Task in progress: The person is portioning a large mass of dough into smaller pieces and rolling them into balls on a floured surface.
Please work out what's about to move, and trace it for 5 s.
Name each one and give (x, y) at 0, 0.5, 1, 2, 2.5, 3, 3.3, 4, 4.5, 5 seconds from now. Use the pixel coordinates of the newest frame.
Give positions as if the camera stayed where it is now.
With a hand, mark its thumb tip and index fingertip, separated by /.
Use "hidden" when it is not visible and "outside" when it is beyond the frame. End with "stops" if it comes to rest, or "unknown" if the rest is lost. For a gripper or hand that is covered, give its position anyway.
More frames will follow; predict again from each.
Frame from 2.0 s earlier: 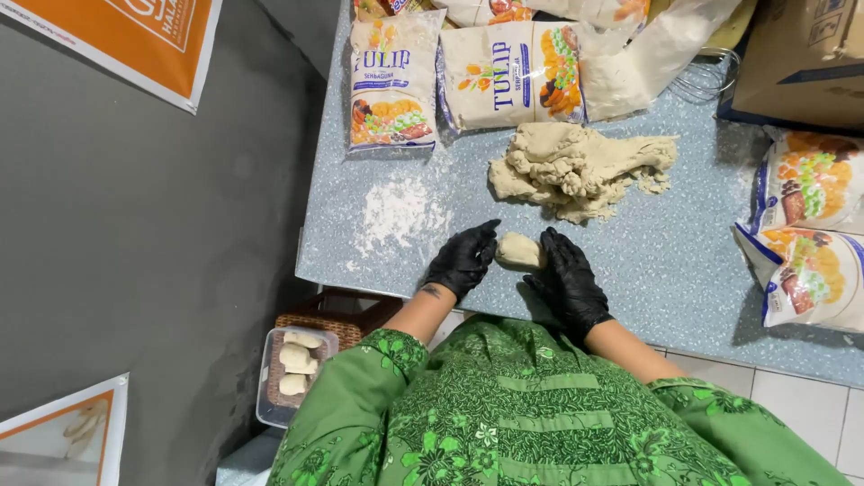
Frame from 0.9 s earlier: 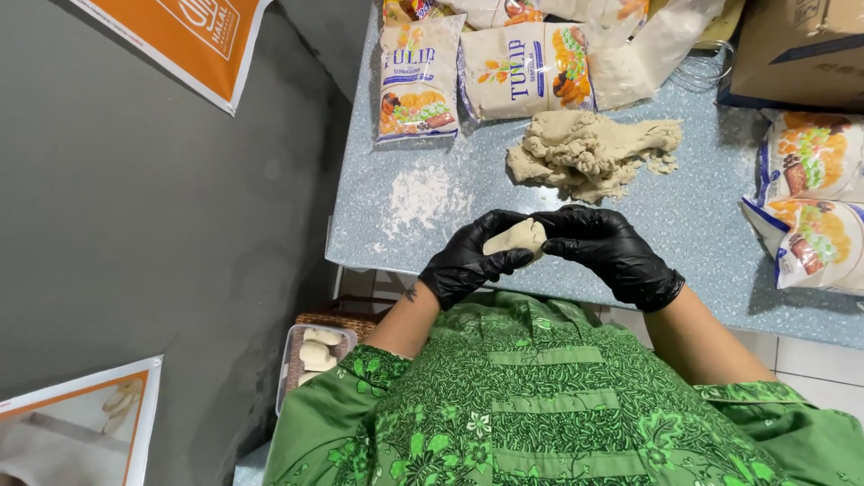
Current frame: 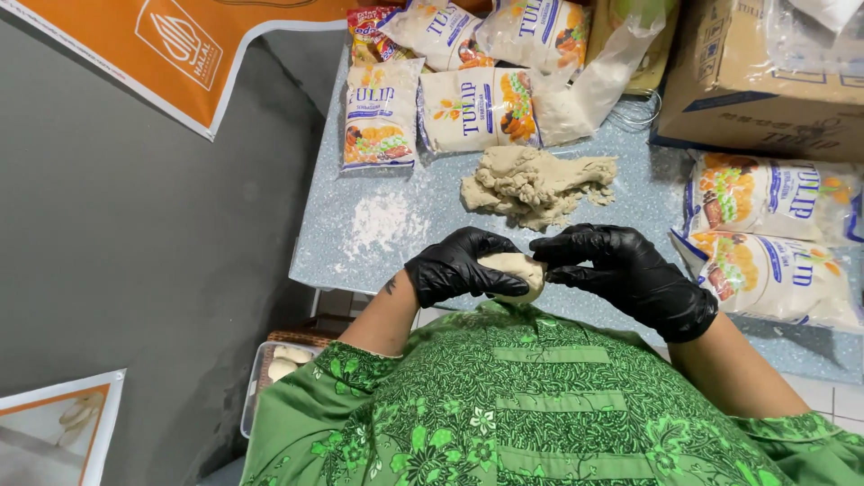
small oblong dough piece: (514, 275) (547, 255) (553, 245) (552, 224) (556, 248) (556, 219) (562, 225) (565, 196) (572, 213) (569, 216)
left hand: (528, 290)/(528, 266) (566, 266)/(563, 237) (572, 255)/(564, 229) (574, 220)/(564, 206) (549, 238)/(557, 246) (548, 203)/(562, 215) (552, 204)/(565, 209) (565, 187)/(560, 189) (568, 197)/(570, 197) (588, 209)/(586, 201)
right hand: (540, 277)/(533, 252) (574, 250)/(562, 243) (566, 245)/(567, 233) (549, 237)/(549, 209) (567, 261)/(547, 214) (559, 257)/(569, 173) (553, 263)/(564, 178) (568, 231)/(584, 141) (566, 240)/(569, 180) (549, 236)/(552, 186)

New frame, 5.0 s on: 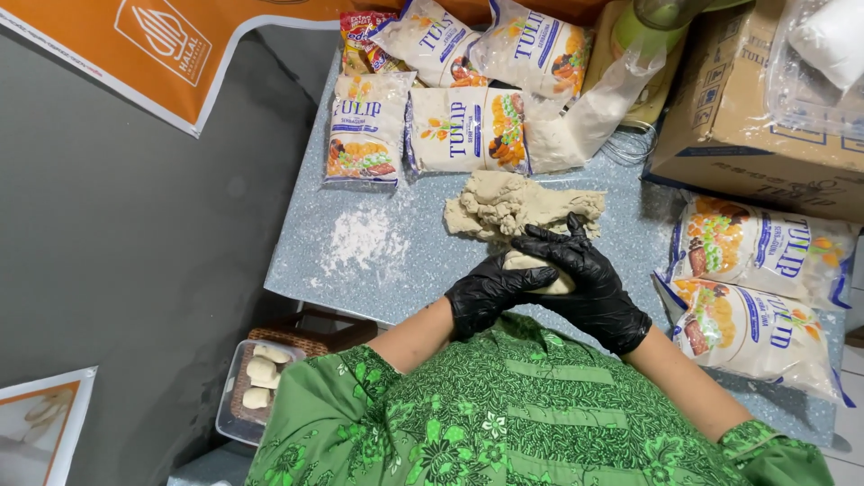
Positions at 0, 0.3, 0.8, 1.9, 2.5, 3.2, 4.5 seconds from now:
small oblong dough piece: (539, 271) (541, 279) (553, 302) (586, 248) (520, 273) (477, 282) hidden
left hand: (559, 266)/(561, 253) (543, 256)/(545, 254) (543, 276)/(550, 270) (549, 258)/(554, 250) (515, 277)/(528, 261) (456, 263)/(449, 250) (397, 256)/(398, 242)
right hand: (516, 292)/(522, 243) (524, 300)/(532, 241) (534, 315)/(543, 254) (550, 279)/(580, 213) (536, 283)/(536, 232) (483, 270)/(482, 250) (440, 269)/(439, 244)

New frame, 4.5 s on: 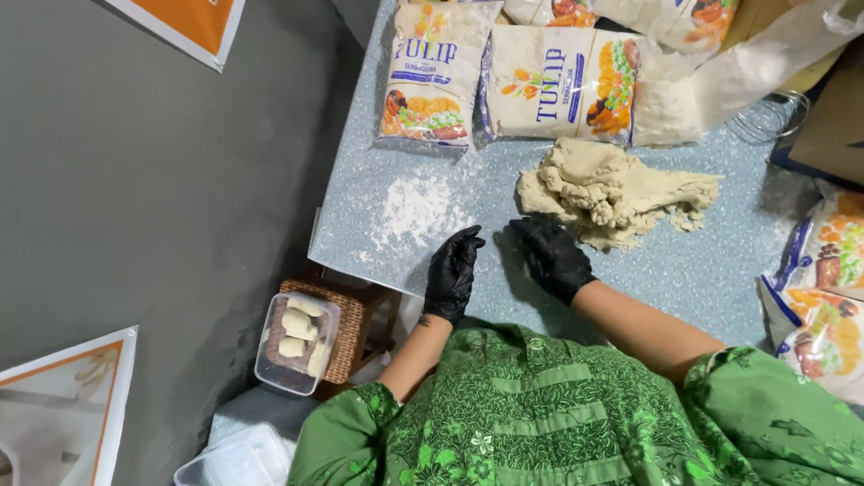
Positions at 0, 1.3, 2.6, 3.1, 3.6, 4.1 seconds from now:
left hand: (474, 243)/(475, 227) (556, 298)/(562, 272) (545, 294)/(561, 268) (479, 266)/(492, 233) (529, 305)/(540, 277) (545, 309)/(550, 258)
right hand: (517, 256)/(515, 226) (571, 304)/(576, 279) (557, 303)/(564, 266) (511, 268)/(529, 227) (561, 273)/(574, 251) (558, 321)/(573, 268)

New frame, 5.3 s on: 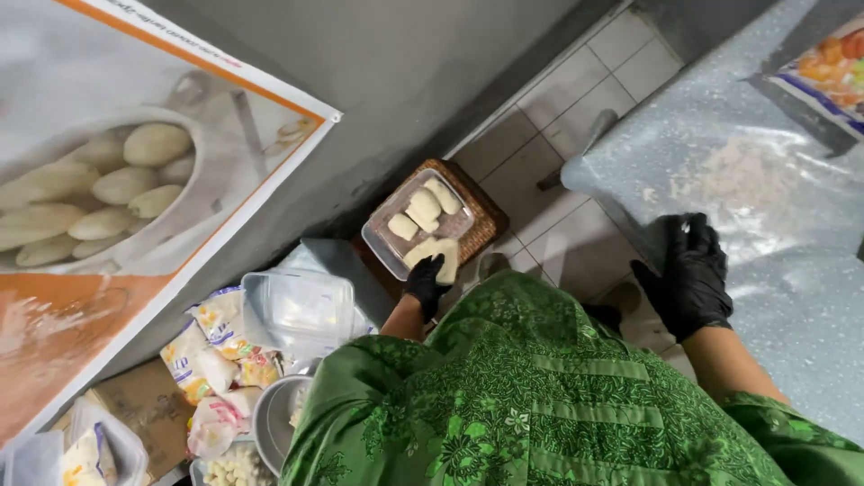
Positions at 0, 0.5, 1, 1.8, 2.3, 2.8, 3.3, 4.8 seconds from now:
small oblong dough piece: (423, 252) (400, 220) (400, 224) (409, 226) stops
large dough mass: outside outside outside outside (860, 253) (814, 246) (842, 246) outside
left hand: (453, 284)/(443, 250) (392, 254)/(387, 237) (397, 215)/(405, 210) (857, 260)/outside outside outside outside outside
right hand: (636, 266)/(676, 216) (637, 265)/(687, 212) (654, 269)/(688, 226) outside outside outside outside outside

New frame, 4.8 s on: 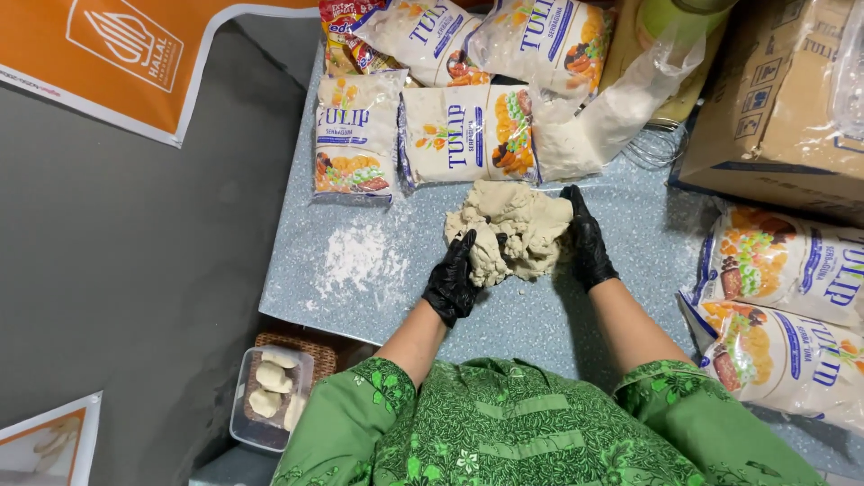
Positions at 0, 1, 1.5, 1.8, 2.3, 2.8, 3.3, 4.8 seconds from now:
small rough dough lump: (485, 259) (505, 334) (532, 332) (533, 328) (534, 322) (585, 301) hidden hidden
left hand: (481, 229)/(474, 224) (485, 339)/(485, 298) (454, 359)/(461, 337) (478, 343)/(472, 344) (507, 285)/(505, 279) (515, 330)/(526, 293) (505, 331)/(520, 303) (497, 326)/(514, 303)
right hand: (556, 214)/(556, 197) (503, 352)/(506, 313) (537, 307)/(543, 311) (526, 309)/(541, 322) (538, 293)/(549, 298) (581, 296)/(593, 287) (576, 254)/(582, 269) (569, 318)/(579, 307)

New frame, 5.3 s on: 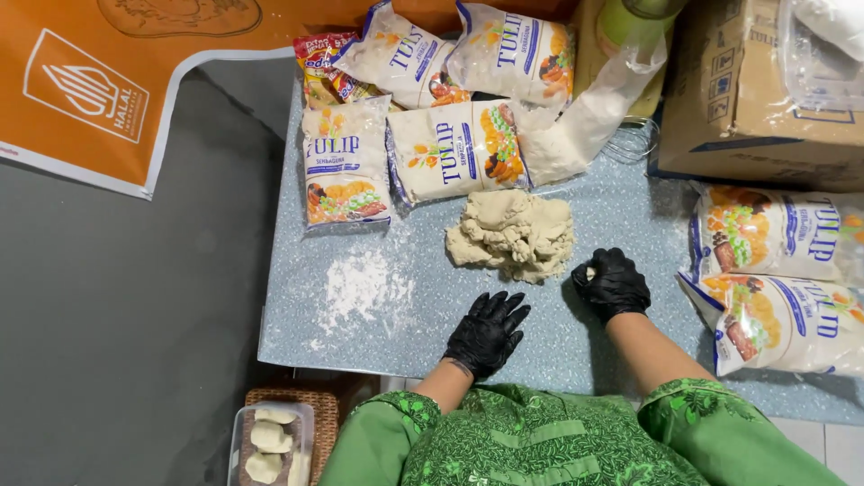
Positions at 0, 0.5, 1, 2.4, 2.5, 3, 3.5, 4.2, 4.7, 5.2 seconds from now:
small rough dough lump: (591, 274) (592, 233) (599, 305) (590, 299) (592, 295) (599, 297) (589, 280) (587, 283) (591, 286) hidden
left hand: (521, 334)/(529, 308) (529, 322)/(534, 296) (558, 349)/(564, 309) (506, 340)/(510, 310) stops
right hand: (570, 272)/(585, 274) (581, 228)/(591, 231) (608, 273)/(617, 272) (592, 233)/(598, 231) (597, 227)/(602, 228) (620, 254)/(618, 267) (581, 270)/(597, 247) (585, 227)/(594, 235) (578, 277)/(589, 277) (569, 264)/(582, 265)

